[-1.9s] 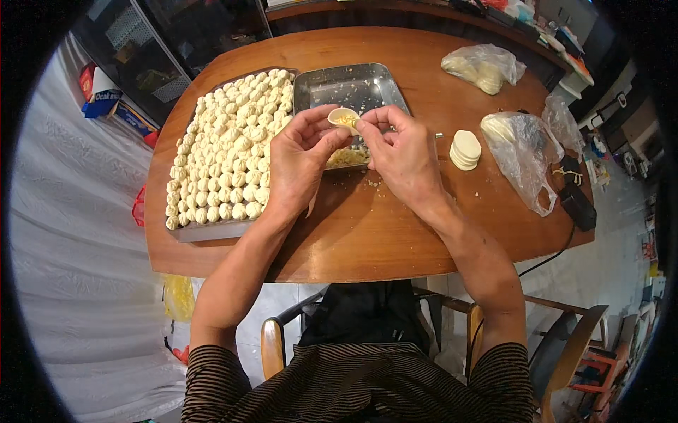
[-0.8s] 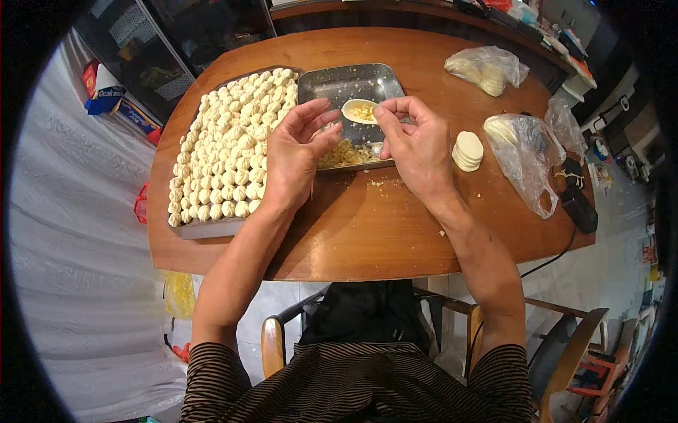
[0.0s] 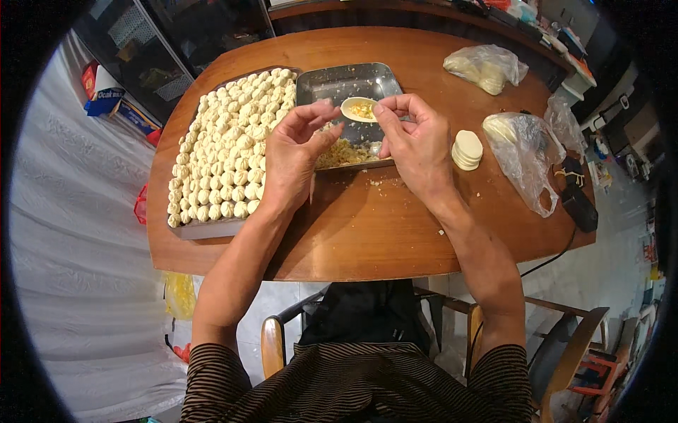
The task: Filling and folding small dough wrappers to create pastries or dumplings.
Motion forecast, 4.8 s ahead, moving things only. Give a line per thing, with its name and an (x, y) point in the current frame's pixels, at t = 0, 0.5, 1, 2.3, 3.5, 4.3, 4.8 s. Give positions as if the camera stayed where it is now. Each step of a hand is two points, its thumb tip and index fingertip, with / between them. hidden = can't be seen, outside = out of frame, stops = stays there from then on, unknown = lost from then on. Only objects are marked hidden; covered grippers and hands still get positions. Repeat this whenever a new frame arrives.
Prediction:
small dough wrapper with yellow filling (dumpling): (360, 109) (362, 108) (351, 118) stops
left hand: (340, 130)/(330, 107) (319, 110)/(325, 97) (347, 130)/(346, 110) (353, 141)/(351, 117) (353, 138)/(351, 116) stops
right hand: (379, 107)/(377, 111) (379, 106)/(379, 110) (368, 118)/(367, 125) (361, 129)/(366, 119) (364, 127)/(372, 117) stops

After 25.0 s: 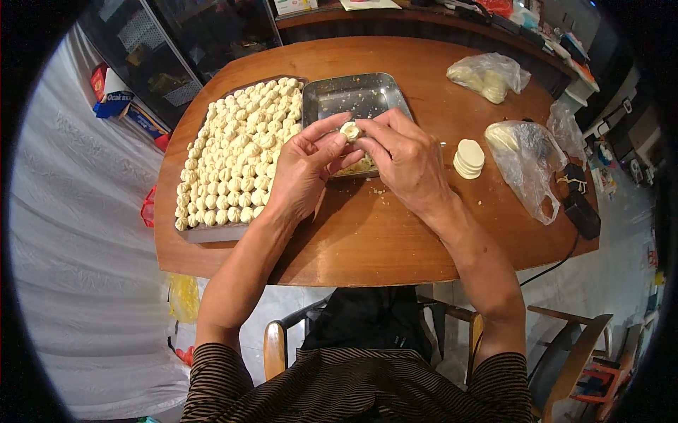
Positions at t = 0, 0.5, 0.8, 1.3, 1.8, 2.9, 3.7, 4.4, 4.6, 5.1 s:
small dough wrapper with yellow filling (dumpling): (351, 131) (353, 132) (351, 133) (343, 131) (332, 136) (340, 136) (244, 124) (193, 151) (197, 154) (192, 159)
left hand: (343, 135)/(349, 118) (342, 136)/(351, 119) (339, 135)/(349, 120) (341, 133)/(348, 117) (350, 135)/(351, 121) (356, 144)/(351, 123) (261, 129)/(255, 108) (200, 151)/(195, 138) (199, 156)/(195, 146) (286, 159)/(282, 136)
right hand: (363, 143)/(364, 124) (362, 145)/(358, 119) (361, 146)/(357, 122) (372, 132)/(369, 120) (373, 134)/(367, 122) (370, 135)/(367, 125) (376, 132)/(374, 121) (374, 134)/(372, 126) (373, 135)/(371, 128) (383, 126)/(381, 118)

